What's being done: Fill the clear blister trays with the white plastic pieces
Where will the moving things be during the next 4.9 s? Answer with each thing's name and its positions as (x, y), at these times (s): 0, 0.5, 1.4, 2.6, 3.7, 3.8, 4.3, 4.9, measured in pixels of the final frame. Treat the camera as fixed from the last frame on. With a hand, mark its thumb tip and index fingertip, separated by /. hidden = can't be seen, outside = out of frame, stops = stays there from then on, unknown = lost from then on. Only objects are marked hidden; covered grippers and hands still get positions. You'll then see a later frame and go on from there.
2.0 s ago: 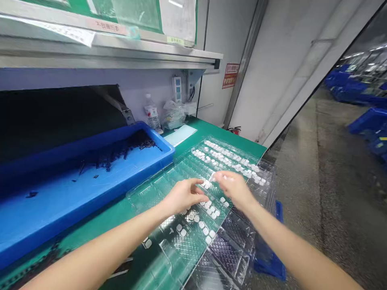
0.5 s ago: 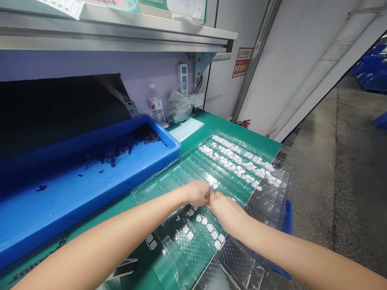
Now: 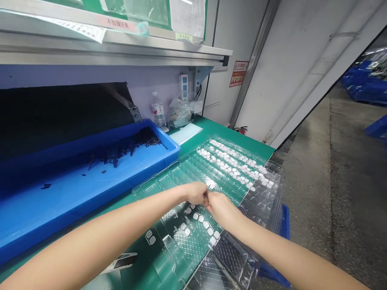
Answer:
handful of white plastic pieces: hidden hidden hidden (217, 199) (233, 206) (233, 213) (209, 220) (203, 220)
left hand: (206, 206)/(204, 205) (204, 196)/(203, 199) (203, 229)/(210, 204) (209, 208)/(215, 195) (201, 202)/(195, 202) (189, 213)/(180, 208) (186, 202)/(186, 205) (184, 202)/(180, 203)
right hand: (211, 206)/(206, 201) (204, 202)/(199, 198) (214, 237)/(216, 207) (216, 213)/(216, 195) (228, 195)/(225, 193) (226, 202)/(223, 200) (210, 210)/(203, 206) (211, 203)/(200, 206)

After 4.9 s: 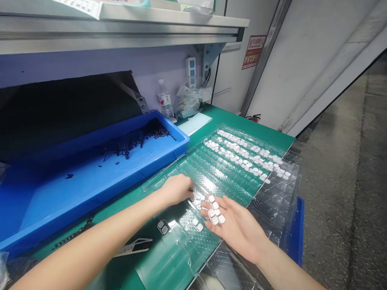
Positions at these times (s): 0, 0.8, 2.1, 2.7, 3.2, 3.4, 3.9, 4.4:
handful of white plastic pieces: (215, 211) (222, 210) (244, 224) (255, 223) (246, 222) (256, 218) (267, 223) (261, 227)
left hand: (194, 192)/(191, 194) (216, 200)/(209, 195) (234, 221)/(241, 214) (211, 219)/(208, 222) (235, 219)/(239, 211) (233, 215)/(234, 216) (220, 252)/(228, 250) (219, 219)/(225, 222)
right hand: (222, 195)/(211, 197) (228, 194)/(221, 197) (237, 201)/(230, 202) (252, 203)/(241, 202) (241, 202)/(233, 199) (250, 198)/(243, 197) (256, 206)/(253, 205) (249, 211)/(244, 207)

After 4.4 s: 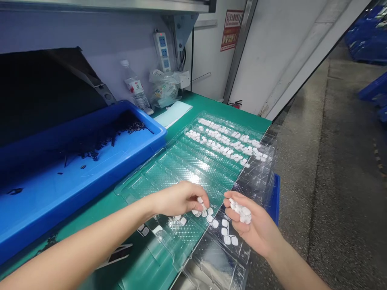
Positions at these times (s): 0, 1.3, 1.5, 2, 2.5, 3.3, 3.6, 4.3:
handful of white plastic pieces: (241, 212) (224, 186) (209, 145) (200, 150) (196, 149) stops
handful of white plastic pieces: hidden (215, 225) (215, 225) (215, 225) (215, 225) (244, 212) (264, 229) (250, 228)
left hand: (204, 209)/(210, 210) (202, 189)/(209, 178) (191, 195)/(194, 198) (200, 218)/(201, 203) (199, 228)/(204, 220) (232, 222)/(234, 212) (213, 251)/(216, 239) (248, 226)/(257, 220)
right hand: (232, 196)/(227, 193) (219, 172)/(215, 171) (206, 143)/(204, 143) (210, 151)/(204, 147) (230, 223)/(216, 216) (239, 196)/(232, 196) (248, 209)/(243, 210) (248, 199)/(237, 201)

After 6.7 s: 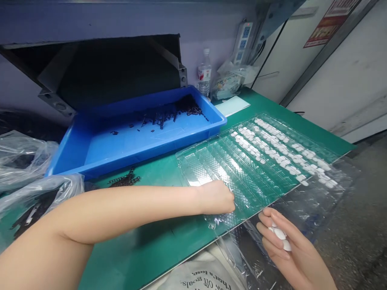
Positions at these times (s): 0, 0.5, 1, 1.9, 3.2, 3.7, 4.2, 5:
handful of white plastic pieces: (280, 237) (278, 240) (280, 243) (275, 241) (270, 166) (272, 168) (286, 179) (286, 179)
left hand: (219, 201)/(218, 206) (219, 199)/(217, 205) (218, 192)/(222, 199) (191, 197)/(189, 200) (193, 166)/(193, 167) (194, 168)/(193, 172) (192, 168)/(194, 172) (195, 189)/(196, 199)
right hand: (272, 214)/(269, 214) (269, 217)/(265, 217) (271, 218)/(270, 220) (268, 220)/(267, 226) (268, 168)/(261, 167) (275, 182)/(265, 179) (231, 186)/(219, 182) (229, 179)/(224, 180)

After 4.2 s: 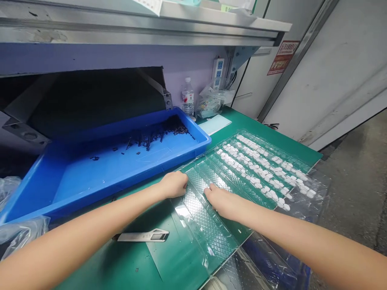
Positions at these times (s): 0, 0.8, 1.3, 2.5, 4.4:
left hand: (181, 189)/(183, 193) (184, 214)/(185, 224) (201, 193)/(199, 201) (205, 192)/(198, 206) unknown
right hand: (222, 204)/(210, 200) (218, 197)/(214, 199) (205, 196)/(203, 195) (233, 216)/(232, 217) (321, 211)/(328, 206)

